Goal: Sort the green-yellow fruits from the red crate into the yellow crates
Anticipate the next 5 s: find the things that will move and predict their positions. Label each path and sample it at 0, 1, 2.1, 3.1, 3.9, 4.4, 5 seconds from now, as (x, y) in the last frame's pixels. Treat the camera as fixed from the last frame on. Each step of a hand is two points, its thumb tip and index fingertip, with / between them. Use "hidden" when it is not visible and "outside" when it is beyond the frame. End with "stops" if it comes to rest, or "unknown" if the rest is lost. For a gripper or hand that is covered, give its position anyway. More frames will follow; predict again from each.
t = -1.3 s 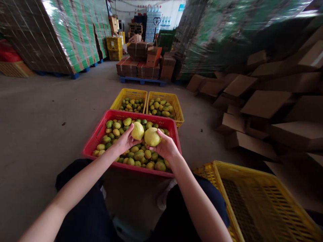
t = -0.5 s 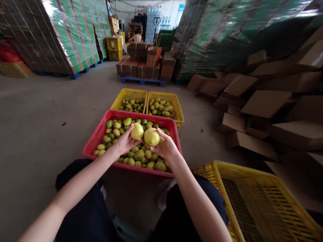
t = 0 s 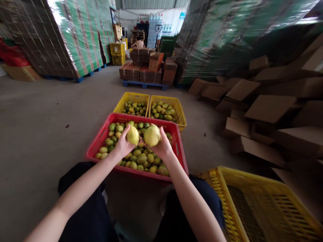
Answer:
small yellow fruit: (133, 136) (129, 136) (140, 134) (141, 138) (134, 140) (134, 139) (134, 137)
large yellow-green fruit: (152, 136) (152, 140) (158, 136) (157, 141) (153, 142) stops
left hand: (130, 125)/(135, 129) (129, 128)/(132, 129) (143, 137)/(140, 126) (143, 143)/(145, 133) (134, 132)/(139, 131) (133, 130)/(138, 126) (130, 129)/(136, 127)
right hand: (156, 126)/(151, 127) (153, 131)/(152, 133) (152, 137)/(159, 130) (154, 144)/(153, 133) (157, 136)/(154, 136) (159, 129)/(152, 130) (159, 133)/(152, 132)

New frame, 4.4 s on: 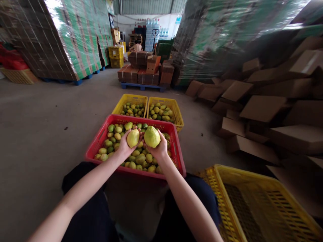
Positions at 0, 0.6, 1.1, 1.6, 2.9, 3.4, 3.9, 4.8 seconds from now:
small yellow fruit: (133, 138) (132, 137) (120, 213) hidden hidden hidden hidden hidden
large yellow-green fruit: (152, 138) (151, 139) (167, 141) (164, 143) hidden hidden hidden hidden
left hand: (131, 130)/(136, 126) (128, 129)/(135, 127) (143, 204)/(144, 209) (118, 135)/(123, 138) unknown
right hand: (156, 129)/(150, 129) (156, 133)/(150, 132) (171, 134)/(167, 134) (167, 136)/(163, 137) (111, 170)/(105, 174) (153, 152)/(143, 151) (152, 152)/(149, 148) (161, 134)/(157, 135)

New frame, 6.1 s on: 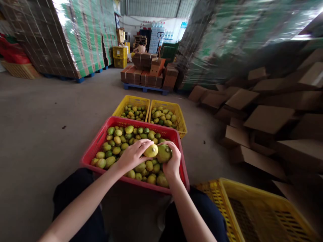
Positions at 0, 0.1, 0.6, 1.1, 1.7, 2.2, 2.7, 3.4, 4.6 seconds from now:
small round yellow fruit: (151, 151) (151, 151) (146, 154) (146, 149) (136, 146) (137, 144) (138, 144) (138, 140) (131, 142)
large dull green fruit: (162, 154) (164, 154) (163, 157) (162, 154) (155, 152) (155, 151) (155, 148) stops
left hand: (150, 157)/(155, 143) (149, 156)/(155, 143) (144, 158)/(150, 154) (149, 159)/(148, 147) (135, 139)/(139, 146) (134, 138)/(138, 136) (137, 136)/(144, 145) (141, 142)/(136, 133) (134, 135)/(133, 138)

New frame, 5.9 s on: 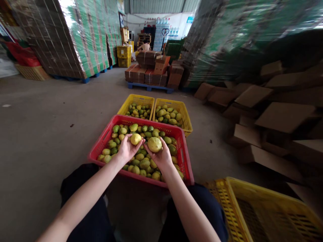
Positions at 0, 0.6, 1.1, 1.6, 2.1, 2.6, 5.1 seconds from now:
small round yellow fruit: (136, 139) (137, 137) (146, 144) (146, 140) (141, 146) (139, 140) hidden
large dull green fruit: (154, 145) (159, 141) (159, 145) (161, 146) (163, 150) (157, 145) hidden
left hand: (132, 135)/(139, 133) (136, 133)/(139, 132) (148, 151)/(147, 139) (145, 142)/(144, 130) (140, 139)/(143, 136) (135, 133)/(141, 129) (118, 145)/(119, 145)
right hand: (158, 137)/(155, 137) (159, 137)/(161, 134) (154, 150)/(159, 138) (159, 150)/(164, 137) (169, 144)/(164, 137) (164, 139)/(160, 133) (203, 125)/(200, 123)

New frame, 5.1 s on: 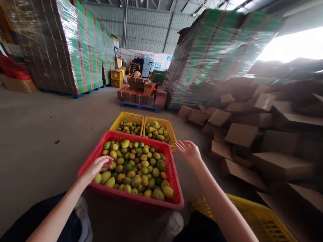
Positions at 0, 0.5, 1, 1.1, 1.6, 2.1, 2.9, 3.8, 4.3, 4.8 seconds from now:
large oblong yellow fruit: (126, 143) (126, 143) (126, 143) (126, 143) (127, 142) (147, 164) (170, 157) (157, 164) (151, 158) (147, 155)
wrinkled green fruit: hidden hidden hidden hidden hidden hidden hidden (121, 150) (135, 154) (131, 153)
left hand: (111, 159)/(112, 159) (116, 161)/(117, 161) (122, 159)/(121, 160) (124, 154)/(123, 153) (129, 149)/(129, 143) (141, 148)/(144, 154) (131, 168)/(131, 163) (119, 141)/(125, 147) (139, 157)/(137, 152) (134, 162)/(130, 146)

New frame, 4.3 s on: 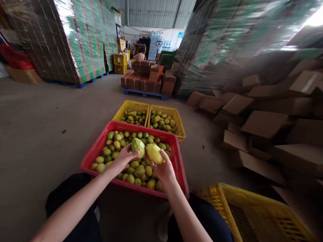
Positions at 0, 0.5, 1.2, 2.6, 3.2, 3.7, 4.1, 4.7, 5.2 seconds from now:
large oblong yellow fruit: (155, 153) (150, 151) (149, 153) (147, 152) (142, 153) (147, 158) (149, 160) (148, 160) (152, 155)
wrinkled green fruit: (138, 148) (132, 147) (134, 151) (130, 151) (126, 149) (127, 151) (127, 151) (126, 154) (133, 151)
left hand: (141, 152)/(140, 146) (136, 158)/(131, 140) (129, 154)/(136, 146) (139, 160)/(134, 144) (124, 142)/(127, 139) (125, 144)/(131, 140) (126, 144)/(131, 143) (126, 145)/(131, 142) (131, 140)/(135, 140)
right hand: (160, 148)/(156, 148) (143, 158)/(152, 143) (148, 156)/(154, 149) (141, 158)/(151, 145) (145, 152)/(143, 147) (151, 145)/(146, 148) (151, 148)/(148, 148) (151, 147)/(145, 145) (156, 144)/(154, 143)

